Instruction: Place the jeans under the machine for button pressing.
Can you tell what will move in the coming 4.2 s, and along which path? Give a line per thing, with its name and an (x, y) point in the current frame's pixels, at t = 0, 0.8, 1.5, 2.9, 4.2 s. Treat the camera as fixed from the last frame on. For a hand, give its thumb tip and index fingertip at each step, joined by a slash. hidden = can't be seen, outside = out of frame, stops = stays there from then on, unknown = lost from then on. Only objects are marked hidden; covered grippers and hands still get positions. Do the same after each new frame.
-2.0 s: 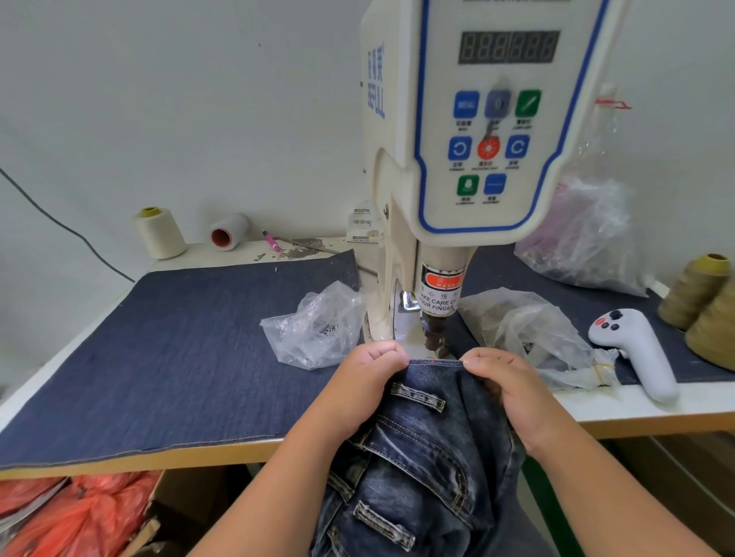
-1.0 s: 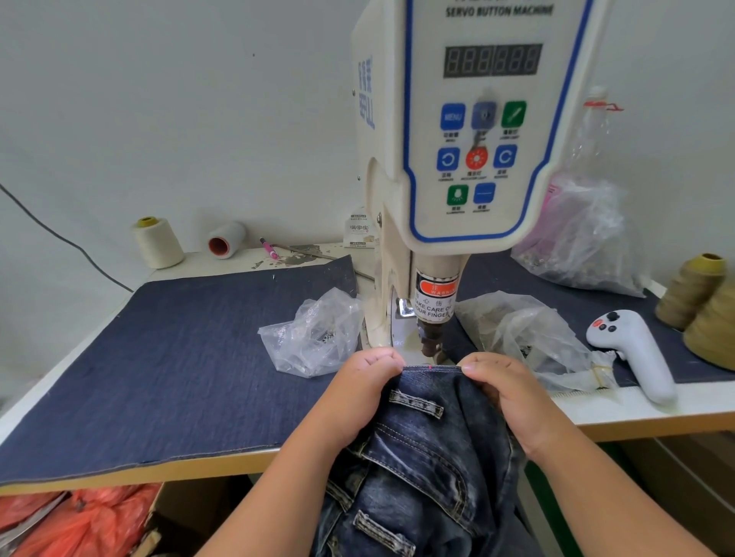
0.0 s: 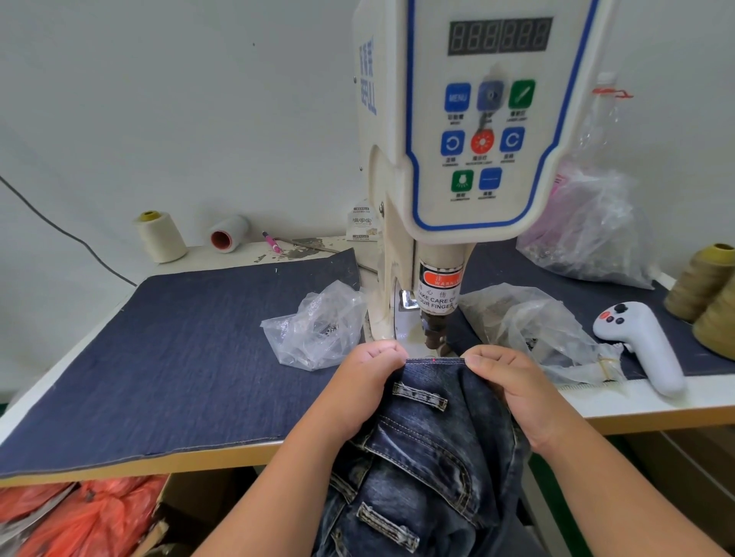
left hand: (406, 361)/(409, 378) (406, 360)/(405, 380) (404, 362)/(405, 378) (404, 364)/(408, 378) (424, 375)/(410, 383)
right hand: (464, 362)/(453, 375) (463, 362)/(455, 375) (462, 364)/(457, 377) (461, 360)/(451, 375) (460, 377)/(452, 381)

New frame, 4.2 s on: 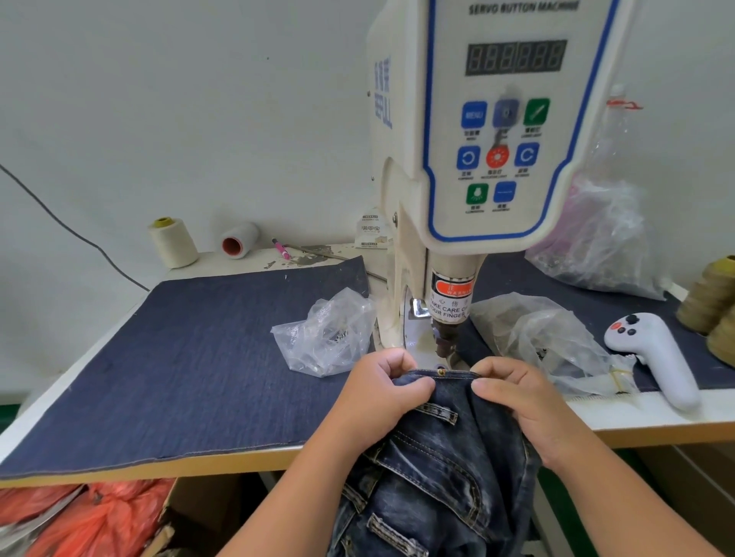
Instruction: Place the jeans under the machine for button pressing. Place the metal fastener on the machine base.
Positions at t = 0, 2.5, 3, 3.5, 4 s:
dark blue denim jeans: (434, 465) (255, 526) (281, 479) (190, 360) (249, 393)
left hand: (434, 384)/(420, 392) (160, 273)/(105, 262) unknown
right hand: (470, 386)/(462, 390) (310, 493)/(330, 411) (295, 320)/(282, 300) (227, 425)/(232, 304) (502, 427)/(489, 410)

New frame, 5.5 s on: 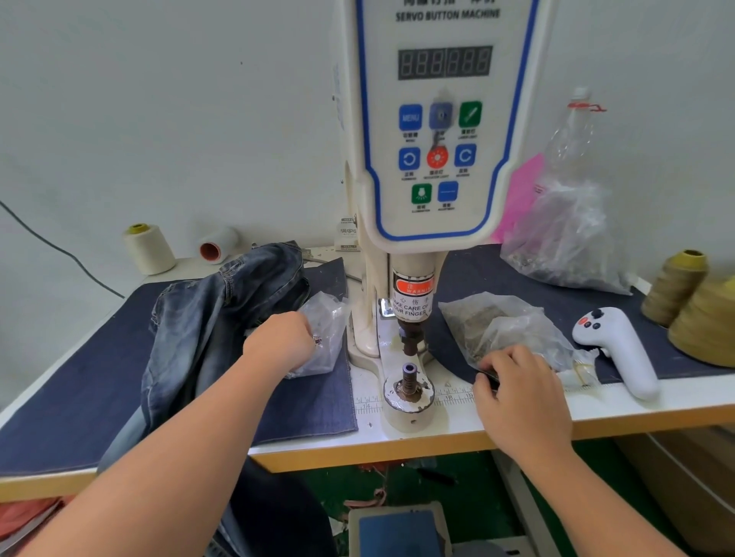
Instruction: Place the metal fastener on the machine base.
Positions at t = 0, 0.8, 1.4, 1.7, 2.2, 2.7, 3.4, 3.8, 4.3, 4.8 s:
small silver metal fastener: hidden hidden hidden (403, 348) (408, 364) stops
small brass rivet cap: hidden hidden hidden hidden hidden hidden hidden hidden (508, 347) (421, 351)
left hand: (301, 333)/(307, 333) (305, 321)/(300, 334) (363, 321)/(370, 337) (404, 347)/(407, 361) (410, 355)/(410, 368) (364, 341)/(374, 347) (317, 348)/(324, 357) stops
right hand: (481, 376)/(483, 370) (481, 375)/(483, 369) (481, 376)/(482, 369) (482, 376)/(482, 369) (481, 375)/(482, 369) (486, 375)/(493, 356) (502, 353)/(500, 362) (517, 356)/(507, 363) (514, 328)/(507, 333) (416, 362)/(411, 362)

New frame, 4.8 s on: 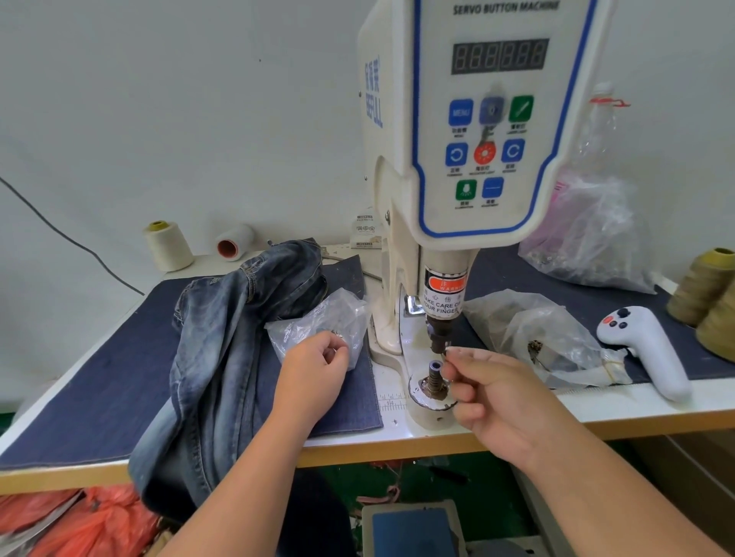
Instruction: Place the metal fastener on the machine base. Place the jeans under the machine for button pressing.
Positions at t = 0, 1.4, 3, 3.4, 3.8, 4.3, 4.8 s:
dark blue denim jeans: (218, 373) (218, 373) (241, 368) (257, 379) (288, 398) (397, 467) (491, 482)
left hand: (340, 348)/(348, 356) (340, 347)/(347, 356) (250, 292)/(232, 279) unknown
right hand: (442, 359)/(437, 360) (451, 376)/(434, 348) (492, 390)/(487, 396) (488, 388)/(484, 395) (475, 388)/(453, 384) (403, 402)/(376, 368) (514, 363)/(433, 361)

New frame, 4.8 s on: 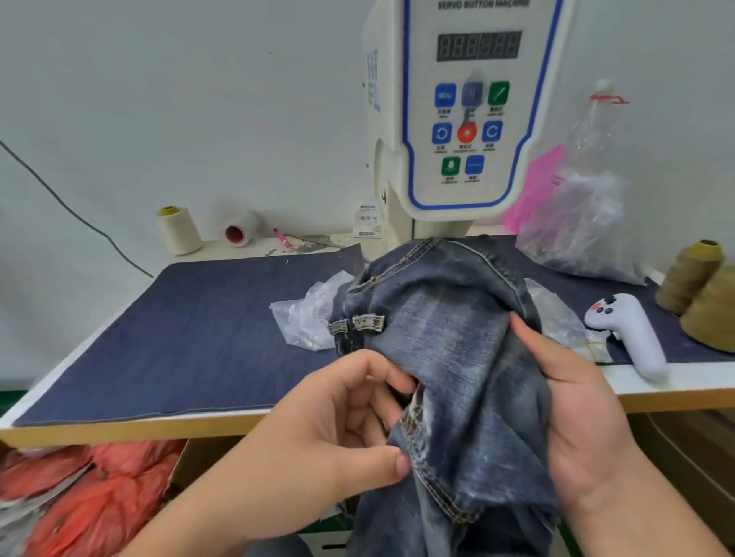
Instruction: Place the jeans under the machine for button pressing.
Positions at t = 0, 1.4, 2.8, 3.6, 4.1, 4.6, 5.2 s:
dark blue denim jeans: (454, 396) (447, 441) (425, 448) (429, 448) (440, 431) (435, 416) (436, 406)
right hand: (489, 319)/(420, 323) (426, 379)/(437, 402) (463, 362)/(456, 368) (480, 462)/(436, 427) (466, 364)/(474, 353) (446, 339)/(449, 326) (446, 321)/(444, 312)

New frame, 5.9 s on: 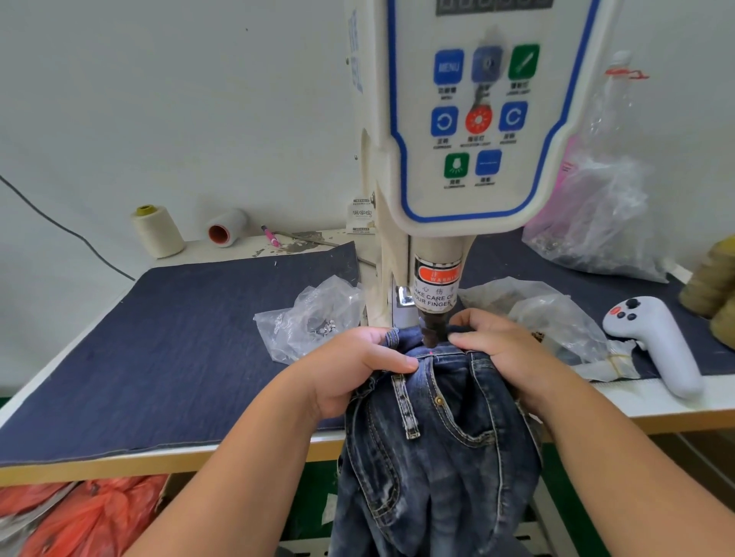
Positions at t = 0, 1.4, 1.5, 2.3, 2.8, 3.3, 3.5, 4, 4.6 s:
right hand: (445, 340)/(438, 336) (455, 343)/(453, 334) stops

